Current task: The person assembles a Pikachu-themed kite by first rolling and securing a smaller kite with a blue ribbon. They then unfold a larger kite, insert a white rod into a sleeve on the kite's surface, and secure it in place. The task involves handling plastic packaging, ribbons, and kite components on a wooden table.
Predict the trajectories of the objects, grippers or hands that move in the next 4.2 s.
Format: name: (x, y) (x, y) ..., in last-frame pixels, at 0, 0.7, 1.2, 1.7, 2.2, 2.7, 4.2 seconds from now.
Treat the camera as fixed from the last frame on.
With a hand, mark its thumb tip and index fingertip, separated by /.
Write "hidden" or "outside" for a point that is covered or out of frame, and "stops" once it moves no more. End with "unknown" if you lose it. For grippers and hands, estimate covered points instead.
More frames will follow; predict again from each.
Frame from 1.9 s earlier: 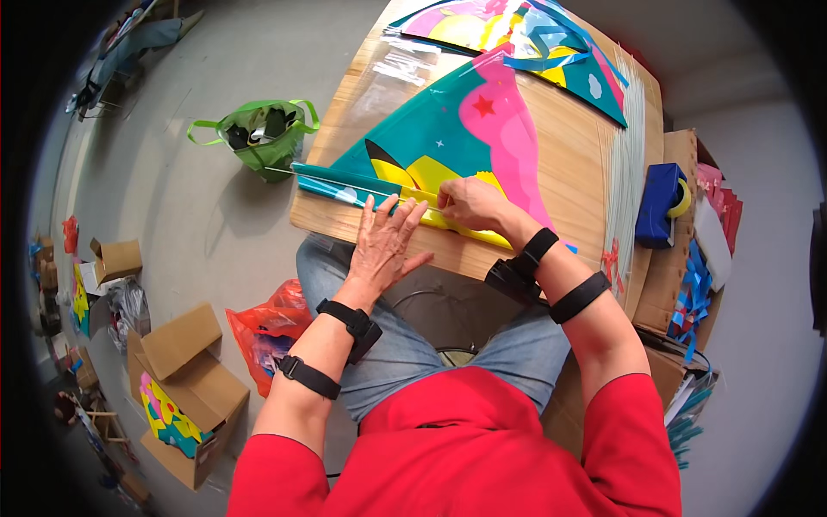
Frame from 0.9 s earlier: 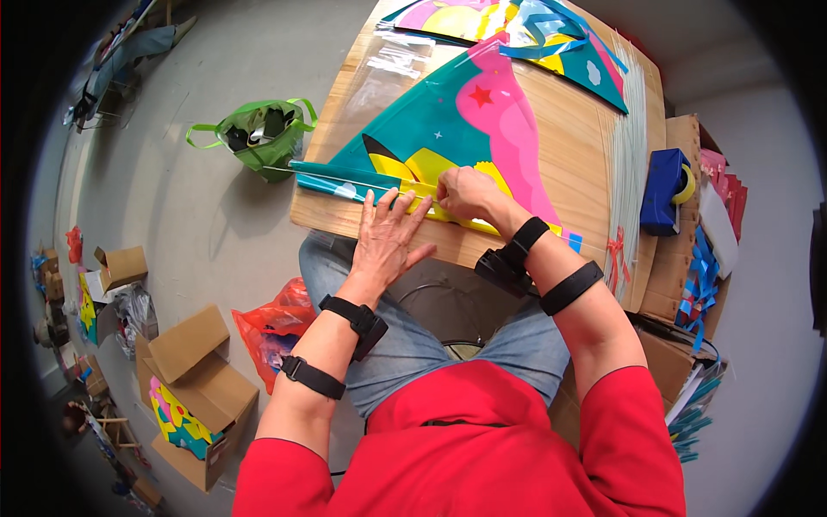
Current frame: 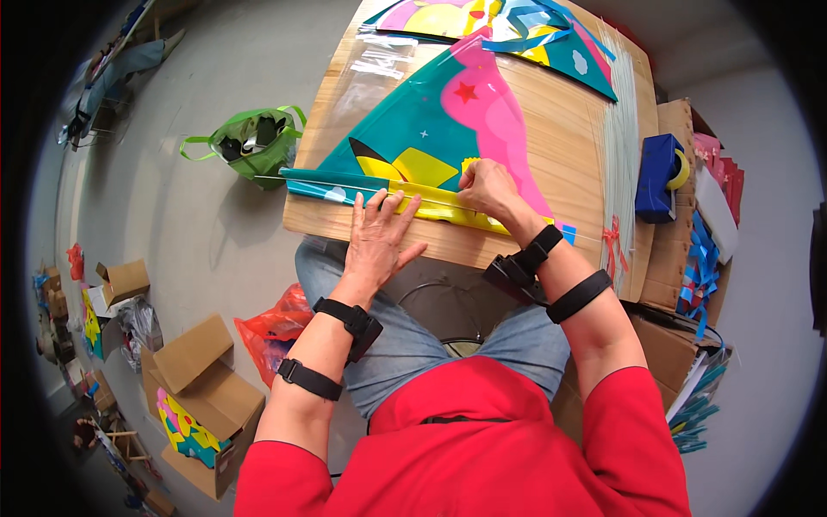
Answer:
teal, pink and yellow Pikachu kite: (429, 155) (429, 156) (432, 157) (434, 156) (421, 155) (429, 154) (460, 181)
thin white rod: (401, 195) (410, 197) (412, 198) (416, 198) (413, 197) (415, 205) (429, 204)
left hand: (423, 245)/(418, 198) (423, 245)/(417, 198) (423, 246)/(418, 197) (420, 241)/(417, 196) (421, 235)/(414, 200) (428, 236)/(419, 204) (413, 228)/(414, 201)
right hand: (463, 198)/(466, 190) (438, 212)/(437, 202) (451, 236)/(462, 204) (459, 245)/(468, 219) (471, 125)/(468, 120) (438, 67)/(445, 69) (515, 205)/(514, 196)

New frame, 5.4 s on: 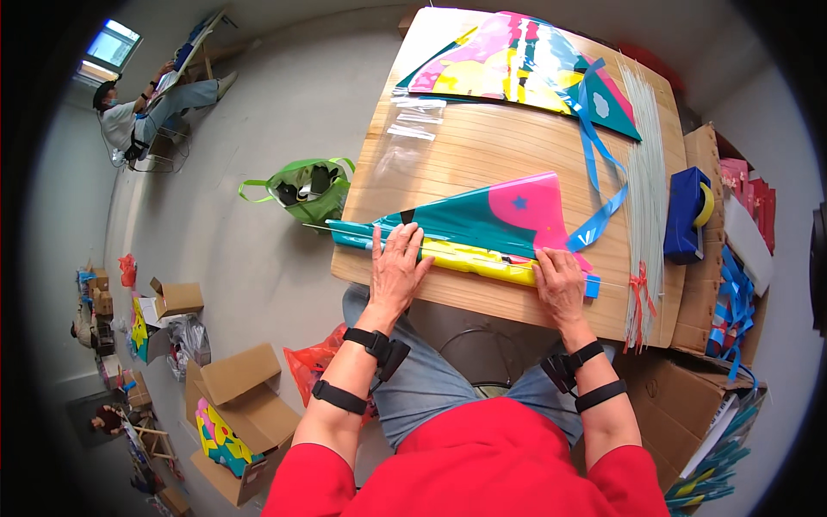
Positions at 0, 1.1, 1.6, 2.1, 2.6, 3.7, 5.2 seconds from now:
teal, pink and yellow Pikachu kite: (472, 240) (497, 239) (493, 237) (491, 236) (489, 235) (465, 236) (470, 233)
blue ribbon: (600, 174) (605, 184) (599, 181) (607, 182) (660, 197) (528, 196) (527, 204)
left hand: (430, 259)/(422, 231) (504, 281)/(510, 252) (504, 281)/(511, 248) (503, 280)/(511, 247) (507, 281)/(515, 247) (404, 245)/(386, 224) (549, 248)/(536, 215)
right hand: (537, 269)/(542, 251) (586, 221)/(586, 228) (577, 225)/(581, 229) (612, 199)/(605, 187) (713, 176)/(708, 163) (509, 235)/(495, 204) (519, 172)/(512, 134)

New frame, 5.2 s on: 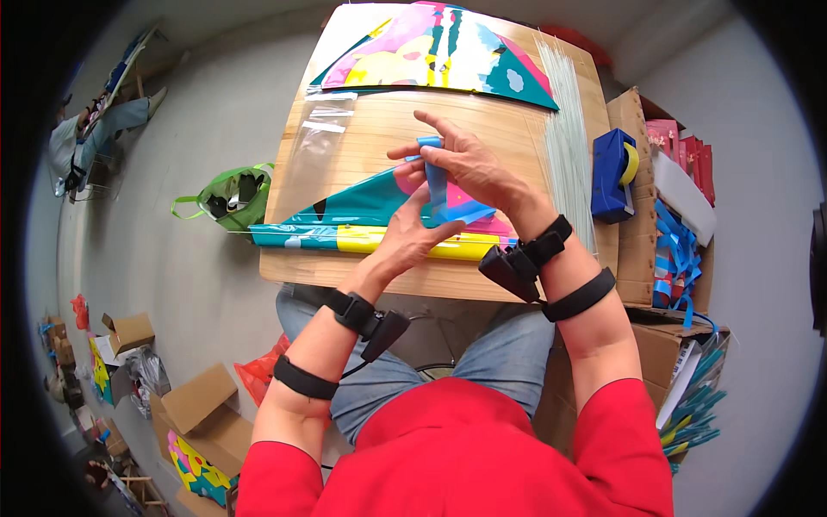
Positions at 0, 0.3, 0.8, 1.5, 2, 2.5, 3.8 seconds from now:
blue ribbon: (437, 181) (407, 182) (399, 206) (352, 208) (340, 214) (342, 215) (379, 203)
left hand: (463, 222)/(449, 192) (406, 187)/(410, 180) (346, 188)/(345, 186) (274, 194)/(275, 182) (259, 196)/(266, 180) (262, 196)/(268, 180) (380, 215)/(379, 216)
right hand: (422, 150)/(416, 116) (450, 165)/(454, 131) (481, 222)/(475, 200) (482, 223)/(477, 202) (356, 213)/(350, 201) (352, 211)/(350, 189) (403, 205)/(401, 203)

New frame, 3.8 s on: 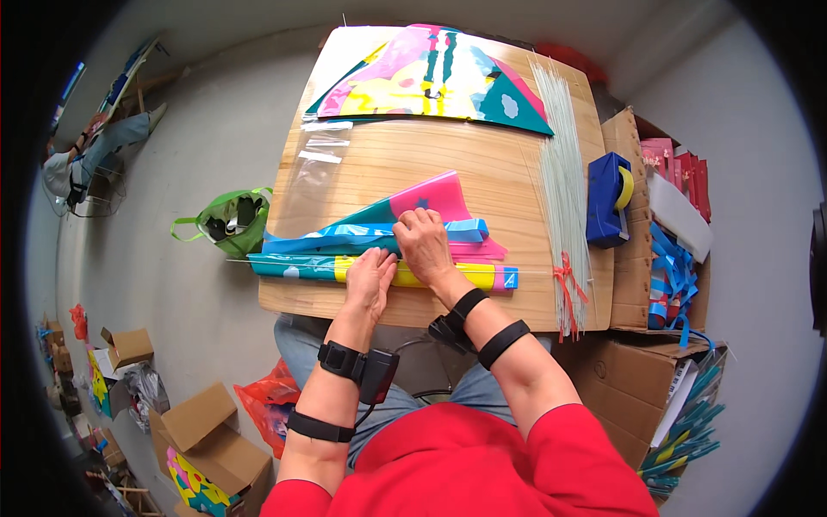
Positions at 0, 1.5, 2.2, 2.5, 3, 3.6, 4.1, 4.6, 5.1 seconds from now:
blue ribbon: (377, 234) (370, 235) (372, 234) (370, 236) (360, 235) (381, 234) (372, 235) (374, 236) (379, 240)
left hand: (379, 245)/(378, 245) (422, 249)/(418, 247) (404, 240)/(407, 243) (405, 241)/(409, 245) (413, 243)/(414, 236) (400, 235)/(398, 232) stops
right hand: (401, 236)/(400, 233) (458, 229)/(450, 208) (475, 219)/(467, 199) (462, 228)/(454, 211) (430, 238)/(422, 216) (495, 232)/(499, 210) (461, 215)/(455, 197) (422, 238)/(421, 229) (430, 248)/(428, 224)

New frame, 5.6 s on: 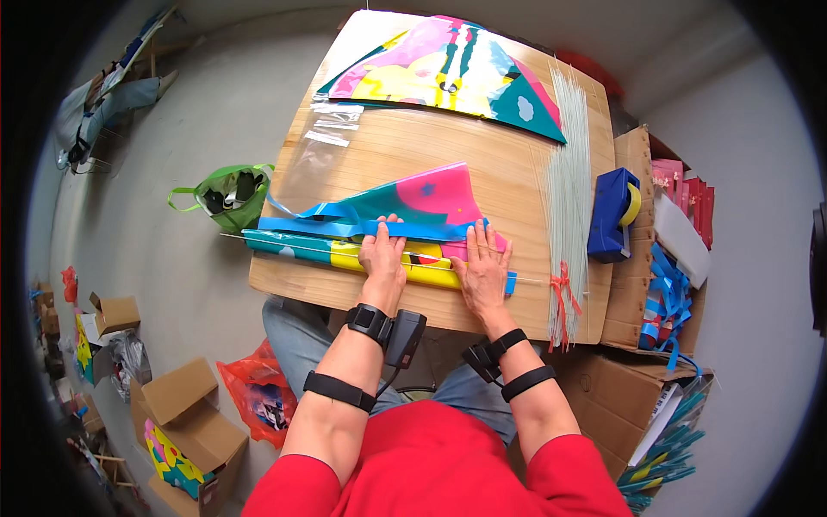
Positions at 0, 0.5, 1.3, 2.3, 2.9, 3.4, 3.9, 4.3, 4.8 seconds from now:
blue ribbon: (381, 229) (367, 227) (352, 223) (398, 228) (396, 229) (395, 232) (401, 232) (412, 228) (412, 228)
left hand: (379, 222)/(381, 216) (318, 218)/(321, 211) (346, 228)/(345, 231) (337, 228)/(340, 215) (340, 234)/(335, 216) (349, 249)/(355, 201) (355, 242)/(356, 214) (352, 263)/(360, 232) (349, 262)/(351, 235)
right hand: (450, 258)/(471, 228) (452, 255)/(475, 227) (331, 230)/(353, 184) (459, 234)/(469, 187) (445, 241)/(444, 217) (448, 239)/(447, 223) (448, 230)/(448, 223) (434, 269)/(436, 233) (428, 264)/(440, 232)

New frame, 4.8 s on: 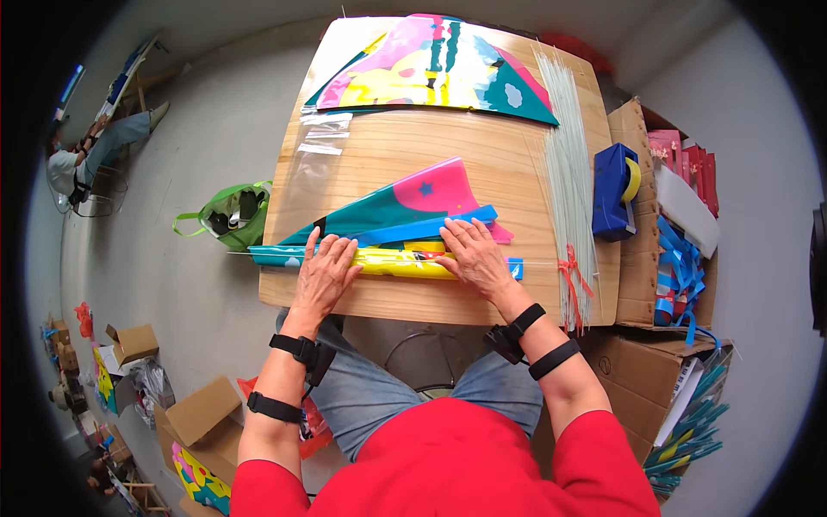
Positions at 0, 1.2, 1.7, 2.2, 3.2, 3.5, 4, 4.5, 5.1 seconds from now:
teal, pink and yellow Pikachu kite: (401, 238) (400, 240) (399, 236) (399, 238) (401, 222) (400, 224) (393, 223) (391, 224) (395, 208)
left hand: (356, 268)/(355, 241) (359, 269)/(352, 241) (358, 282)/(358, 234) (344, 262)/(355, 242) (346, 226)/(348, 224) (348, 225)/(350, 217) (355, 258)/(352, 226) (339, 264)/(330, 226) (324, 219)/(325, 215)
right hand: (434, 262)/(443, 229) (445, 274)/(455, 241) (456, 265)/(446, 250) (453, 277)/(447, 254) (452, 227)/(448, 216) (453, 226)/(456, 219) (444, 243)/(448, 214) (446, 257)/(446, 221) (454, 215)/(456, 203)

